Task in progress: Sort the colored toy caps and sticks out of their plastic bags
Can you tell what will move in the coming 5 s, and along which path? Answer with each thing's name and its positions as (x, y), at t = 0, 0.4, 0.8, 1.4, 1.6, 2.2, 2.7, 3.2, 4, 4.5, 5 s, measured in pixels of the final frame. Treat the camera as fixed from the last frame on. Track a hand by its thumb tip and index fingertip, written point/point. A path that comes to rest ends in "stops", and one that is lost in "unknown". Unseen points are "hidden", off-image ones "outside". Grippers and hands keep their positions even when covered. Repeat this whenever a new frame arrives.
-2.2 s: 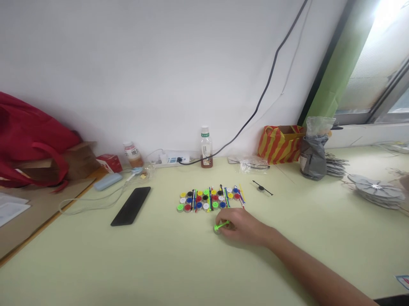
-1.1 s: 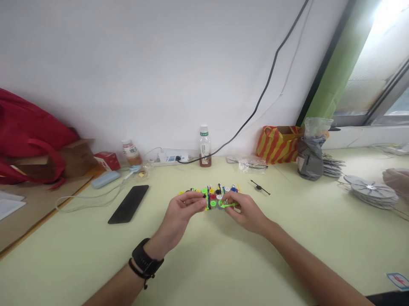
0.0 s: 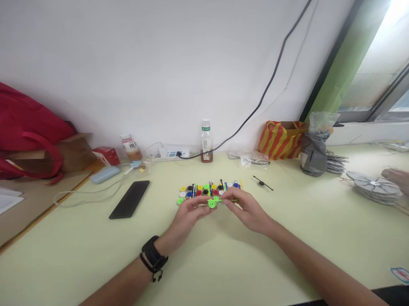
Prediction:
green toy cap: (212, 204) (214, 207) (214, 211) (215, 212) (216, 211) (215, 207) stops
green toy stick: (221, 201) (213, 210) (216, 211) (216, 212) (215, 217) (217, 213) (218, 214) (216, 208) stops
left hand: (213, 207)/(213, 200) (218, 214)/(218, 203) (216, 215)/(219, 209) (218, 217)/(219, 212) (217, 215)/(220, 211) (215, 212)/(212, 204) (216, 212)/(214, 205) (215, 208)/(213, 202) stops
right hand: (227, 200)/(220, 201) (220, 210)/(214, 208) (221, 212)/(218, 206) (222, 209)/(217, 204) (223, 206)/(217, 204) (225, 204)/(227, 177) (220, 210)/(225, 210) (221, 208)/(217, 196) (220, 211)/(215, 201) (225, 201)/(231, 217) (220, 212)/(214, 197)

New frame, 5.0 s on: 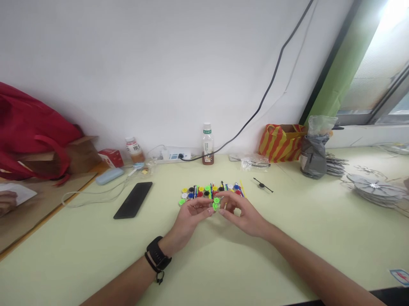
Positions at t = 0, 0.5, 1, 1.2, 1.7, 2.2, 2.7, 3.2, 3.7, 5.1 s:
green toy cap: (215, 207) (214, 204) (214, 205) (216, 207) (244, 177) hidden hidden hidden hidden hidden
green toy stick: (216, 207) (214, 205) (214, 202) (215, 205) (244, 176) hidden hidden hidden hidden hidden
left hand: (214, 210)/(212, 202) (213, 208)/(211, 200) (213, 209)/(211, 201) (216, 211)/(215, 203) (221, 222)/(222, 217) (225, 236)/(229, 237) (224, 237)/(229, 239) (221, 230)/(225, 232) (220, 230)/(224, 234) (227, 245)/(214, 244)
right hand: (221, 212)/(215, 197) (221, 209)/(223, 212) (220, 213)/(215, 205) (222, 210)/(216, 206) (246, 182)/(245, 182) (261, 194)/(259, 197) (260, 190)/(256, 190) (248, 189)/(244, 191) (250, 185)/(246, 189) (246, 191)/(240, 192)

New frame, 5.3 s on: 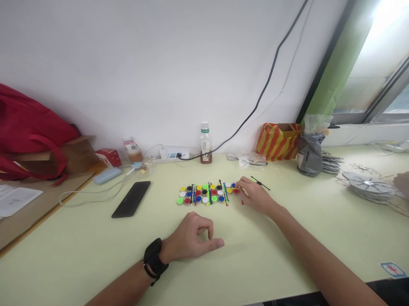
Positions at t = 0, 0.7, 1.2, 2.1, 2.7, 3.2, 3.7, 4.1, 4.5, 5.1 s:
yellow toy cap: (229, 190) (228, 219) (209, 222) (208, 204) (212, 208) (211, 208) (214, 212) (214, 213) (216, 207) (214, 206)
yellow toy stick: hidden (232, 213) (219, 219) (219, 201) (215, 207) (214, 206) (215, 211) (215, 212) (219, 214) (214, 207)
left hand: (223, 245)/(208, 244) (222, 239)/(219, 226) (220, 228)/(216, 224) (214, 212)/(215, 198) (214, 214)/(217, 205) (213, 213)/(215, 204) (216, 217)/(218, 211) (216, 218)/(218, 213) (215, 212)/(214, 204) (214, 210)/(212, 203)
right hand: (243, 190)/(238, 192) (239, 209)/(238, 212) (230, 217)/(224, 221) (224, 200)/(223, 199) (218, 207)/(218, 206) (220, 208)/(220, 207) (221, 208)/(219, 204) (221, 208)/(220, 205) (224, 200)/(219, 187) (225, 197)/(239, 215)

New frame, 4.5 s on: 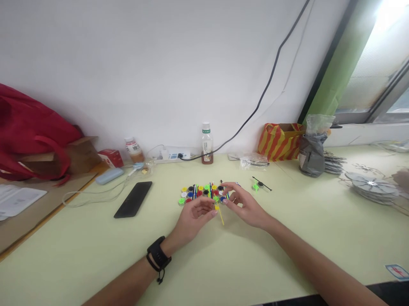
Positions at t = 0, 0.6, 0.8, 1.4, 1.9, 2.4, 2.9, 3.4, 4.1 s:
yellow toy cap: (217, 207) (215, 206) (216, 205) (224, 198) (274, 163) hidden hidden hidden hidden
yellow toy stick: (220, 214) (216, 207) (218, 212) (225, 195) (273, 161) (269, 181) (263, 178) hidden hidden
left hand: (217, 213)/(216, 204) (215, 210)/(213, 203) (215, 210)/(213, 203) (219, 214)/(219, 201) (220, 219)/(222, 207) (220, 221)/(221, 221) stops
right hand: (225, 201)/(220, 187) (227, 198)/(241, 215) (220, 206)/(223, 207) (225, 197)/(226, 199) (276, 170)/(274, 171) (271, 183)/(270, 186) (261, 177)/(263, 179) (246, 190)/(249, 196) (246, 192)/(245, 196)

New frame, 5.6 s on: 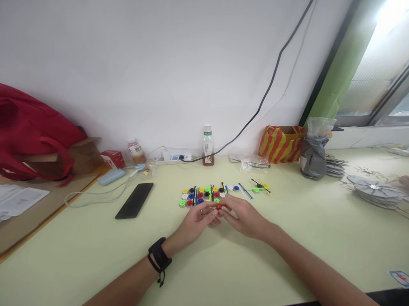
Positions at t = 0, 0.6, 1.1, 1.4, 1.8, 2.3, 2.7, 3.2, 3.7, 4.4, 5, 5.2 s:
red toy cap: (219, 207) (213, 208) (212, 207) (211, 206) (212, 207) (215, 213) (215, 215) (219, 214) (216, 207) stops
red toy stick: (221, 208) (225, 198) (223, 203) (223, 199) (219, 206) (211, 215) (216, 215) (218, 222) (218, 217) (218, 215) stops
left hand: (219, 213)/(221, 208) (218, 215)/(216, 206) (217, 214)/(216, 204) (216, 212)/(214, 202) (218, 216)/(216, 204) (218, 216)/(219, 209) (218, 219)/(220, 213) (219, 218)/(222, 213) (216, 212)/(214, 205) stops
right hand: (222, 213)/(219, 213) (232, 197)/(223, 200) (228, 201)/(230, 210) (229, 199)/(231, 204) (225, 207)/(219, 205) (221, 212)/(220, 208) (222, 211)/(219, 206) (224, 206)/(220, 202) (226, 206)/(224, 183) (222, 210)/(217, 205) (222, 210)/(235, 221) (221, 213)/(221, 214)

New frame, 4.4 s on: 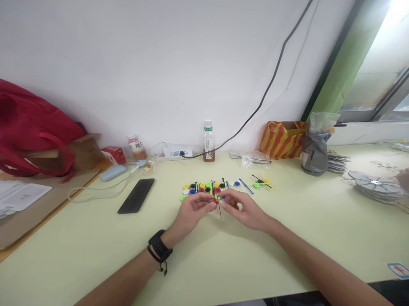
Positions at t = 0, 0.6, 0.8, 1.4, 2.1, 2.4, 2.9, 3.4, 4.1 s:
red toy cap: (217, 201) (216, 202) (217, 202) (216, 201) (217, 203) (218, 202) (282, 159) (275, 180) hidden
red toy stick: (219, 208) (216, 204) (218, 207) (218, 208) (219, 211) (219, 206) (283, 161) (273, 177) (267, 173)
left hand: (217, 206)/(215, 199) (216, 204)/(215, 199) (217, 205)/(215, 199) (215, 202)/(215, 197) (217, 206)/(215, 201) (217, 205)/(216, 198) (218, 208)/(218, 207) (219, 209)/(219, 210) (220, 211)/(219, 211)
right hand: (223, 204)/(218, 199) (223, 204)/(235, 215) (222, 207)/(222, 208) (226, 206)/(220, 197) (220, 207)/(219, 207) (221, 205)/(219, 205) (283, 161)/(282, 161) (275, 182)/(275, 184) (268, 178)/(270, 181)

